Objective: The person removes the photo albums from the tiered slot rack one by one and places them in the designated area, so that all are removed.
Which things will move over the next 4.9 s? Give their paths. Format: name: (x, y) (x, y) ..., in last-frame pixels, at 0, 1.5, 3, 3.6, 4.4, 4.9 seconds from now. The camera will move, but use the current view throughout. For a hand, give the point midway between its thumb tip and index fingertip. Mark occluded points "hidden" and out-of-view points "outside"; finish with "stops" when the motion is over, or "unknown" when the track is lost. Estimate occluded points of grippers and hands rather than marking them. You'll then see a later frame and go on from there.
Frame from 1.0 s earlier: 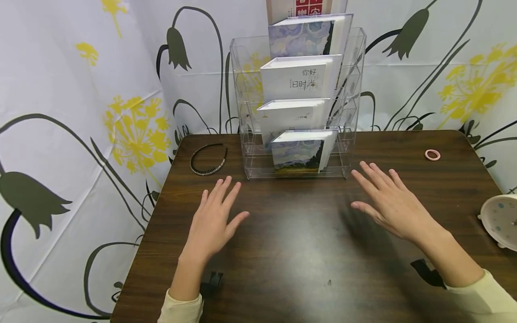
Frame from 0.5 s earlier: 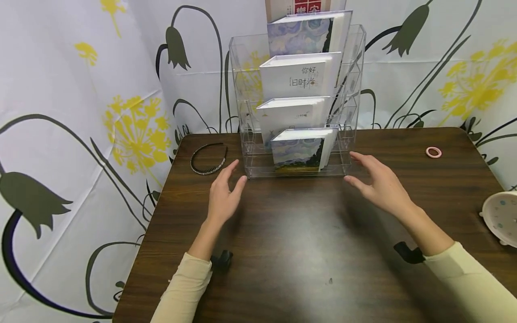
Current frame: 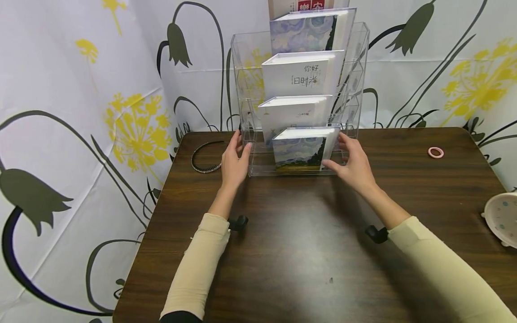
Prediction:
small photo album with wheat field painting cover: (304, 151) (301, 151) (405, 147) (392, 152) (390, 155) (389, 156)
right hand: (320, 149) (311, 152) (401, 162) (386, 163) (384, 172) (387, 181)

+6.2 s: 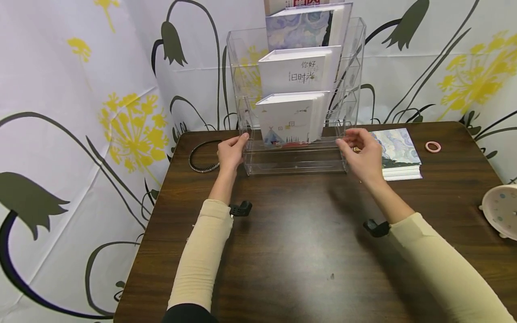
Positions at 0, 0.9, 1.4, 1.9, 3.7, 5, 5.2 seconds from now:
white photo album with colorful cartoon cover: (291, 119) (291, 120) (290, 121) (290, 120) (417, 197) stops
right hand: (331, 137) (303, 122) (301, 125) (304, 121) (411, 210) (415, 226) (415, 229)

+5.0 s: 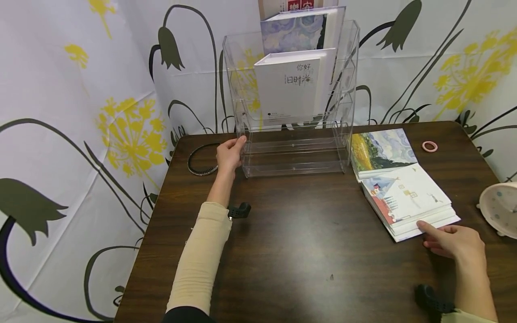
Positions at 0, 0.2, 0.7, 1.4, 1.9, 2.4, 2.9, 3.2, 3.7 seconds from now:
white photo album with colorful cartoon cover: (408, 199) (407, 200) (394, 207) stops
right hand: (413, 226) (413, 228) (411, 224) (348, 157) (318, 96) (310, 85) stops

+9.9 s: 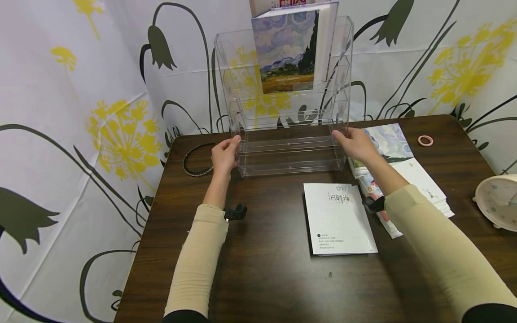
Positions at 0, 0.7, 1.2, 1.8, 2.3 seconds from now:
left hand: (228, 139) (229, 138) (227, 137) (228, 84) unknown

